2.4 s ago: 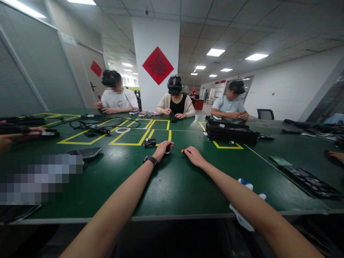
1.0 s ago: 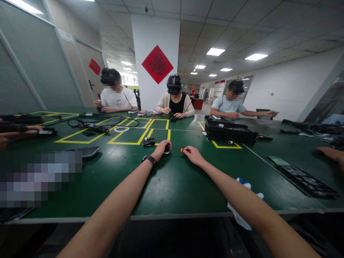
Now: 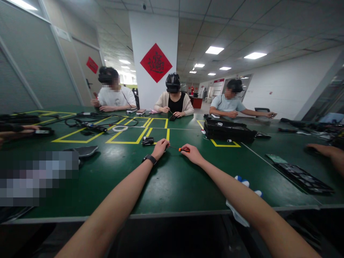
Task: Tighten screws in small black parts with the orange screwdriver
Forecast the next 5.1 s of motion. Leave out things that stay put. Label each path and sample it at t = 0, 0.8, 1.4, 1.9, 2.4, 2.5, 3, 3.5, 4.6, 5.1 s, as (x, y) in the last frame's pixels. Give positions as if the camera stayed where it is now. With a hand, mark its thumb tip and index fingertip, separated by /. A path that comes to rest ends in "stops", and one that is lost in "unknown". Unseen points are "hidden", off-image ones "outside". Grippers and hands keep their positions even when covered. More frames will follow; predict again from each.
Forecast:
left hand: (169, 141)/(170, 145) (171, 143)/(169, 145) (172, 143)/(170, 144) (168, 140)/(168, 143) (163, 137)/(167, 143) (163, 137)/(167, 143) (164, 137)/(169, 144) (164, 137)/(171, 144) (172, 144)/(170, 144) (172, 144)/(170, 144)

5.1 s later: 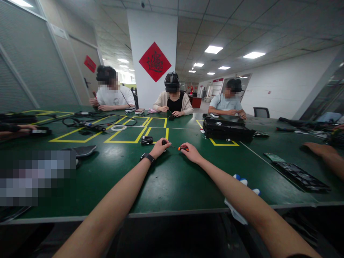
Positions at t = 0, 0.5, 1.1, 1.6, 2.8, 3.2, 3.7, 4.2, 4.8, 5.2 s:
left hand: (171, 144)/(169, 143) (171, 144)/(169, 143) (171, 143)/(169, 143) (166, 138)/(170, 143) (167, 138)/(169, 143) (166, 138)/(168, 142) (167, 138)/(169, 143) (169, 139)/(169, 143) (170, 143)/(169, 143) (170, 144)/(169, 143)

